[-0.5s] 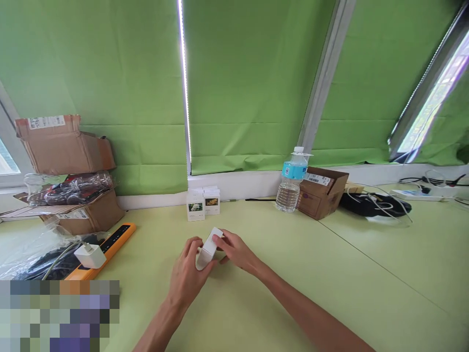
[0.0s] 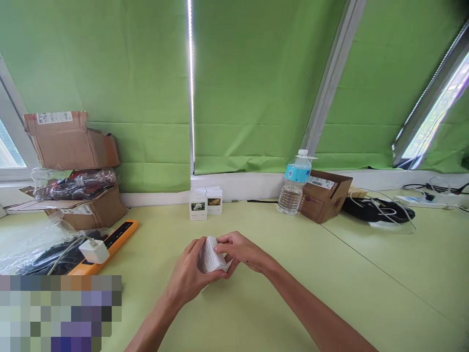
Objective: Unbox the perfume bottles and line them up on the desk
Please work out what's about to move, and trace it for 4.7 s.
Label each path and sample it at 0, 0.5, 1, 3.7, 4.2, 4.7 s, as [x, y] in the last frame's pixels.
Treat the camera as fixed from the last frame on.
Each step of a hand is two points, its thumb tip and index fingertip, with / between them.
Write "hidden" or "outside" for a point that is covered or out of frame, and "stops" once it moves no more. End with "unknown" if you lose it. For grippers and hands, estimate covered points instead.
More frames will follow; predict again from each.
white perfume box with red flower picture: [213, 257] [207, 251] [199, 253] [202, 258] stops
left hand: [222, 272]/[211, 241] [213, 260]/[201, 237] [211, 261]/[191, 230] unknown
right hand: [216, 251]/[214, 258] [221, 244]/[213, 235] [208, 250]/[197, 250] [206, 250]/[196, 245] [205, 251]/[195, 246] [205, 253]/[194, 249]

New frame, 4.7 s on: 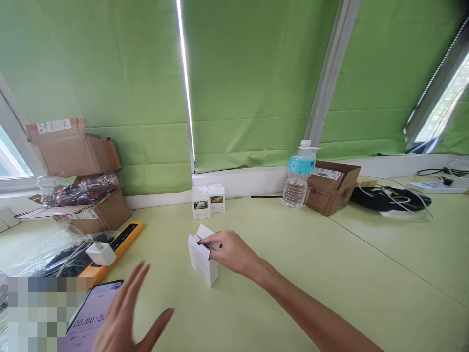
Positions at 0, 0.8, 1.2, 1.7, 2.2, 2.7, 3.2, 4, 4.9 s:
clear glass perfume bottle: hidden hidden hidden hidden [199, 259] [199, 258] [209, 261] hidden hidden
gold perfume cap: hidden [195, 254] [196, 253] [197, 253] [199, 253] [199, 253] [213, 259] hidden [223, 238]
right hand: [207, 251]/[196, 248] [205, 255]/[196, 257] [205, 255]/[200, 258] [208, 252]/[211, 252] [205, 250]/[206, 259] [204, 255]/[206, 260] [208, 259]/[212, 267] [206, 262]/[209, 269] [218, 246]/[224, 252]

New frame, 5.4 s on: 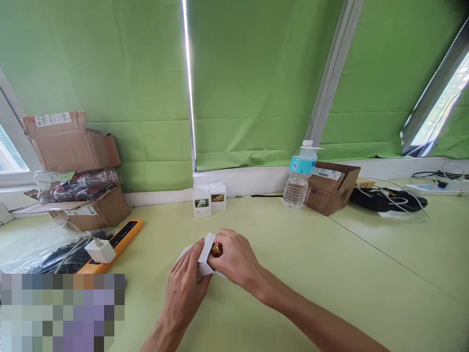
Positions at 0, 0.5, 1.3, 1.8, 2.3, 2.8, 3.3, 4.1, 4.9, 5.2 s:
white perfume box with red flower picture: [203, 258] [206, 256] [187, 242] [181, 245] stops
clear glass perfume bottle: [213, 253] [214, 253] [238, 241] [237, 258] [231, 269] [218, 266] stops
gold perfume cap: [218, 249] [225, 244] [251, 221] [241, 237] [232, 247] [223, 247] [237, 250] hidden [235, 255] [235, 255]
small gold spray nozzle: hidden hidden hidden hidden hidden hidden [219, 249] [217, 248] [240, 254] [243, 256]
left hand: [199, 268]/[203, 243] [202, 264]/[206, 243] [191, 248]/[183, 236] [188, 255]/[177, 238] [188, 252]/[167, 230] [222, 273]/[219, 265] [215, 269]/[212, 258] stops
right hand: [213, 254]/[219, 259] [219, 250]/[225, 255] [250, 232]/[251, 237] [247, 249]/[247, 252] [239, 258]/[240, 259] [226, 253]/[225, 258] [242, 260]/[236, 254] [215, 249]/[217, 257] [249, 263]/[242, 259] [239, 255]/[236, 242]

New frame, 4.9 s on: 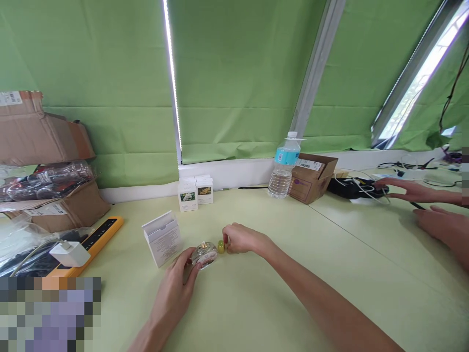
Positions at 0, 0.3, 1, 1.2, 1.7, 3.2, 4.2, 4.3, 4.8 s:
clear glass perfume bottle: [204, 256] [204, 256] [222, 216] [241, 215] [244, 211] [239, 198] stops
gold perfume cap: [221, 246] [221, 246] [221, 246] [221, 246] [221, 246] [241, 205] [237, 206] stops
small gold spray nozzle: [226, 245] [229, 247] [229, 247] [229, 247] [229, 247] [229, 247] [244, 209] [243, 208] hidden
left hand: [200, 263]/[198, 251] [199, 263]/[198, 251] [196, 264]/[192, 249] [197, 266]/[195, 252] [198, 269]/[199, 257] [202, 273]/[203, 263] [202, 272]/[203, 262] [200, 271]/[202, 262] [156, 241]/[126, 226]
right hand: [234, 253]/[228, 249] [225, 247]/[222, 234] [223, 222]/[227, 218] [241, 219]/[248, 216] [244, 216]/[249, 214] [243, 210]/[239, 205] [247, 215]/[243, 208] [248, 213]/[245, 205] [239, 210]/[236, 210]

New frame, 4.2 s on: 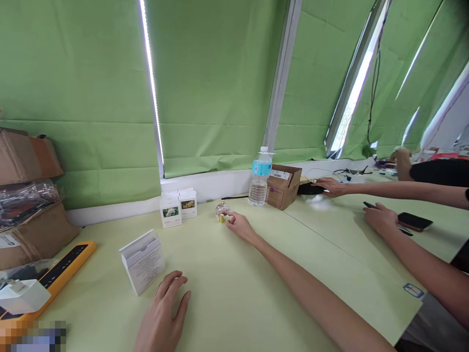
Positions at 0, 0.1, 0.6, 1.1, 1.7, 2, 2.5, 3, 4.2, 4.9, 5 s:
white perfume box with red flower picture: [144, 263] [144, 263] [144, 263] [166, 264] [167, 268] [172, 271] [162, 265] [165, 262] hidden hidden hidden
white cardboard insert: hidden hidden hidden [172, 259] [179, 252] [180, 258] [180, 245] [200, 229] [158, 270] [159, 263] [148, 261]
left hand: [187, 292]/[188, 281] [186, 291]/[187, 280] [136, 265]/[101, 252] [156, 280]/[157, 264] [161, 282]/[164, 261] [164, 285]/[172, 263] [158, 280]/[160, 259] [156, 269]/[135, 251] [140, 265]/[131, 256] [160, 275]/[146, 251] [154, 271]/[139, 250]
right hand: [231, 225]/[227, 218] [231, 223]/[228, 215] [223, 221]/[220, 221] [193, 265]/[185, 252] [196, 263]/[189, 259] [195, 264]/[187, 255] [209, 240]/[203, 234] [218, 222]/[218, 225] [193, 264]/[189, 264] [197, 251]/[191, 242] [196, 253]/[190, 239]

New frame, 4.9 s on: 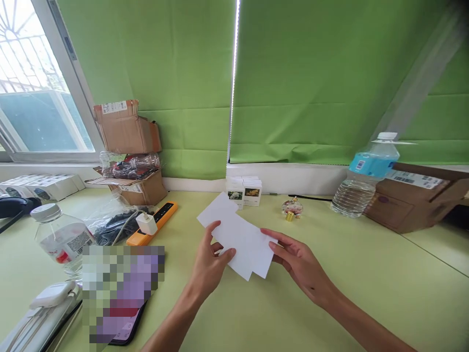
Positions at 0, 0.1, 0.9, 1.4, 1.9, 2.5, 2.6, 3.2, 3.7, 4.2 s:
white perfume box with red flower picture: hidden hidden [231, 243] [231, 243] [231, 243] [240, 237] [241, 237] [242, 237] [241, 239] [230, 232]
white cardboard insert: [238, 238] [229, 232] [191, 224] [177, 219] stops
left hand: [237, 248]/[221, 223] [230, 242]/[215, 221] [192, 231]/[181, 213] [197, 239]/[197, 241] [214, 239]/[209, 230] [236, 252]/[231, 238] [235, 253]/[227, 235] [237, 251]/[234, 234] [233, 247]/[232, 236] [231, 244]/[231, 236]
right hand: [272, 241]/[262, 230] [272, 242]/[262, 227] [263, 251]/[253, 246] [261, 255]/[252, 252] [260, 257]/[252, 253] [257, 260]/[244, 248] [258, 259]/[246, 246] [260, 256]/[253, 240] [255, 254]/[250, 240] [237, 255]/[237, 232]

